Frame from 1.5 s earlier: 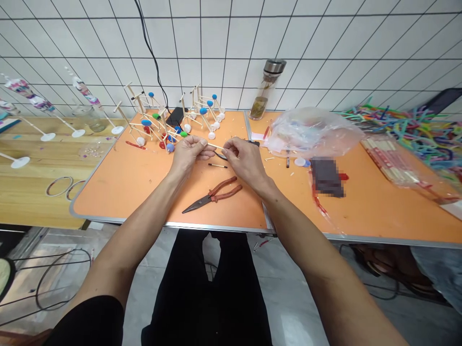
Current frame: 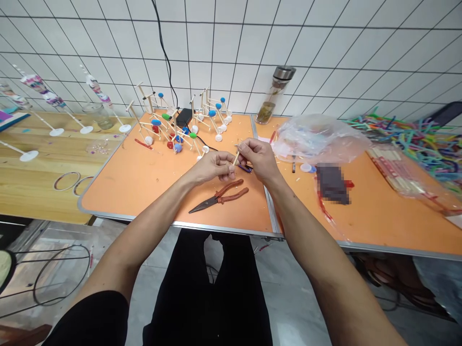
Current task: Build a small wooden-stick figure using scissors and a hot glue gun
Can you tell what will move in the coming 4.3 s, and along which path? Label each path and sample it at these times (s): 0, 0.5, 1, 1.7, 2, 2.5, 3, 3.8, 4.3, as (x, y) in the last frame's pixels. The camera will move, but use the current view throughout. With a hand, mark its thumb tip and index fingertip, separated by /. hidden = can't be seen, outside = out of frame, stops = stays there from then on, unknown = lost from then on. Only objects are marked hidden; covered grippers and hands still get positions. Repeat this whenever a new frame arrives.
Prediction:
short wooden stick: (236, 159) (234, 158) (230, 150) (232, 156) (231, 157) (224, 144) stops
left hand: (242, 170)/(236, 168) (241, 163)/(233, 168) (235, 153)/(231, 155) (240, 162)/(233, 163) (237, 161)/(234, 161) (228, 152)/(224, 153) (228, 154)/(226, 152) stops
right hand: (237, 143)/(240, 155) (237, 145)/(240, 157) (232, 144)/(234, 148) (233, 142)/(239, 155) (233, 140)/(240, 156) (227, 149)/(223, 152) (239, 165)/(234, 168) (458, 190)/(437, 184) (428, 192)/(418, 186)

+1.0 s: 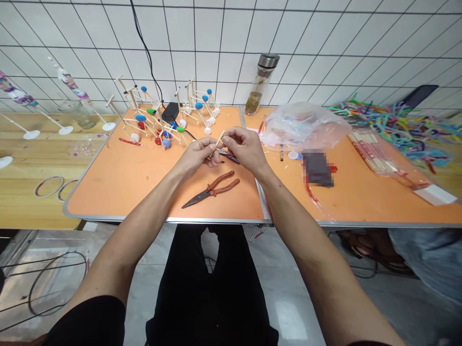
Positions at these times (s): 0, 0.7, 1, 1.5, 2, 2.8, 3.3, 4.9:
left hand: (223, 145)/(220, 148) (229, 154)/(222, 156) (227, 153)/(224, 154) (217, 145)/(213, 146) (217, 147)/(215, 146) (216, 148)/(214, 146) stops
right hand: (219, 136)/(222, 141) (220, 135)/(228, 147) (220, 133)/(229, 148) (215, 142)/(212, 146) (229, 157)/(224, 161) (423, 166)/(406, 163) (399, 170)/(391, 166) unknown

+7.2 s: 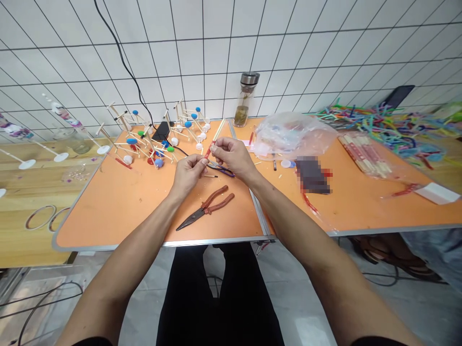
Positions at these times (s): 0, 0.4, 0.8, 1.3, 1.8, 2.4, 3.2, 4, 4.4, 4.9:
short wooden stick: (203, 161) (205, 158) (207, 159) (211, 158) (206, 160) (183, 137) (180, 142) (136, 127) (140, 128) (165, 133)
long wooden chopstick: (214, 140) (220, 144) (221, 145) (229, 141) (229, 129) (202, 138) (199, 155) (180, 140) (182, 142) (198, 152)
long wooden chopstick: (215, 141) (221, 145) (223, 146) (230, 142) (230, 130) (202, 140) (199, 156) (180, 142) (182, 144) (197, 155)
clear and red chopstick wrapper: (209, 150) (215, 152) (216, 153) (222, 149) (213, 152) (218, 150) (218, 161) (225, 145) (251, 138) (257, 121)
left hand: (213, 158)/(208, 165) (215, 161)/(208, 169) (218, 162)/(211, 169) (220, 162)/(214, 171) (215, 157)/(212, 169) (188, 141)/(189, 144) (187, 141)/(187, 150) (140, 130)/(148, 142) (145, 134)/(148, 143) (170, 137)/(169, 145)
right hand: (208, 144)/(214, 151) (231, 125)/(233, 135) (231, 125)/(236, 138) (233, 124)/(230, 138) (215, 136)/(211, 149) (214, 145)/(221, 159) (208, 161)/(218, 172) (230, 149)/(232, 156) (259, 138)/(256, 126) (264, 126)/(287, 103)

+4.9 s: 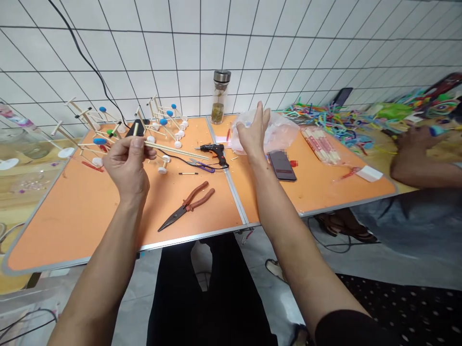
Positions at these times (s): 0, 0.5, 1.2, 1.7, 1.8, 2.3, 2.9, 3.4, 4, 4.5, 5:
short wooden stick: (135, 132) (152, 140) (179, 155) (179, 148) (181, 148) (177, 149) (177, 150) (179, 150) (178, 151) (179, 158) (174, 156)
long wooden chopstick: (173, 150) (173, 153) (194, 132) (196, 129) (198, 132) (189, 136) (190, 131) (191, 132) (196, 134) (184, 143) (181, 141)
long wooden chopstick: (173, 153) (173, 156) (196, 131) (198, 128) (200, 132) (191, 134) (192, 130) (193, 130) (198, 133) (185, 140) (182, 140)
left hand: (141, 136)/(142, 145) (159, 142)/(160, 146) (169, 138)/(181, 151) (176, 150)/(169, 154) (174, 148)/(167, 152) (172, 146)/(165, 151) (170, 146)/(164, 156) (174, 149)/(166, 156) (176, 151)/(170, 154) (175, 151)/(170, 154) (178, 152)/(176, 155)
right hand: (238, 123)/(256, 102) (183, 161)/(186, 168) (185, 146)/(193, 152) (186, 138)/(197, 149) (184, 137)/(195, 148) (183, 147)/(194, 153) (183, 146)/(194, 152) (182, 144)/(192, 152) (187, 151)/(195, 155) (182, 159)/(191, 165) (180, 163)/(190, 165)

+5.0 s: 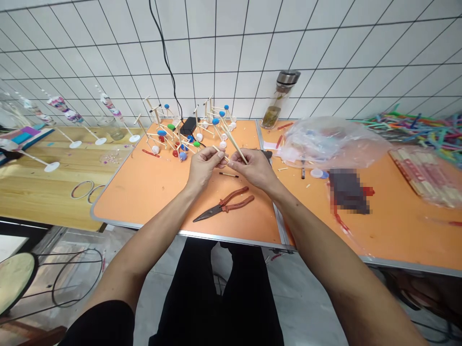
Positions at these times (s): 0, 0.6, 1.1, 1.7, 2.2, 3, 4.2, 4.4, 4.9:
short wooden stick: (222, 154) (220, 154) (208, 148) (217, 151) (225, 159) (220, 152) (230, 164) (231, 164) (232, 167)
long wooden chopstick: (232, 140) (219, 150) (218, 149) (248, 136) (253, 139) (256, 139) (247, 142) stops
long wooden chopstick: (233, 139) (227, 147) (259, 132) (259, 129) (257, 130) (255, 130) (247, 133) (247, 134) (245, 138)
left hand: (228, 150)/(223, 153) (226, 145)/(220, 151) (212, 134)/(205, 147) (222, 141)/(220, 144) (233, 151)/(231, 152) (228, 151)/(224, 152) (238, 163)/(233, 169) (240, 164)/(234, 170) (240, 165)/(237, 170)
right hand: (226, 161)/(234, 165) (225, 158)/(229, 175) (245, 143)/(245, 152) (242, 143)/(243, 152) (243, 143)/(243, 151) (246, 138)/(249, 152) (239, 143)/(241, 154) (238, 143)/(240, 154) (234, 149)/(240, 159)

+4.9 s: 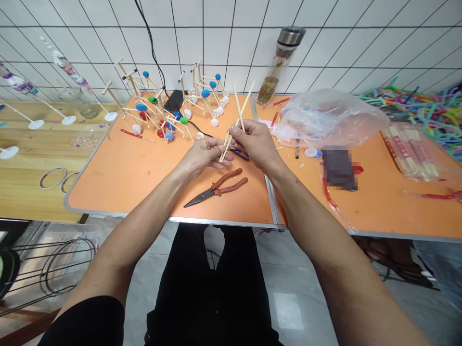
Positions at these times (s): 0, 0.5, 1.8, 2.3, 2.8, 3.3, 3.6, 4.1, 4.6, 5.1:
short wooden stick: (224, 147) (226, 147) (227, 142) (227, 143) (227, 141) (227, 143) (230, 144) stops
long wooden chopstick: (239, 119) (241, 120) (243, 114) (242, 114) (243, 114) (241, 116) (244, 117) (248, 115) stops
long wooden chopstick: (239, 111) (242, 109) (244, 105) (244, 108) (245, 106) (242, 109) (244, 110) (252, 103) stops
left hand: (233, 144)/(230, 150) (230, 146)/(231, 149) (226, 152)/(228, 152) (228, 153)/(228, 153) (229, 152)/(228, 153) (228, 154)/(228, 153) (234, 153)/(232, 154) (239, 163)/(236, 156) (236, 160)/(234, 160) (236, 161)/(234, 159)
right hand: (226, 124)/(233, 138) (226, 125)/(236, 138) (233, 119)/(233, 131) (229, 123)/(234, 135) (230, 122)/(236, 135) (226, 127)/(234, 138) (229, 130)/(237, 139) (235, 127)/(245, 135) stops

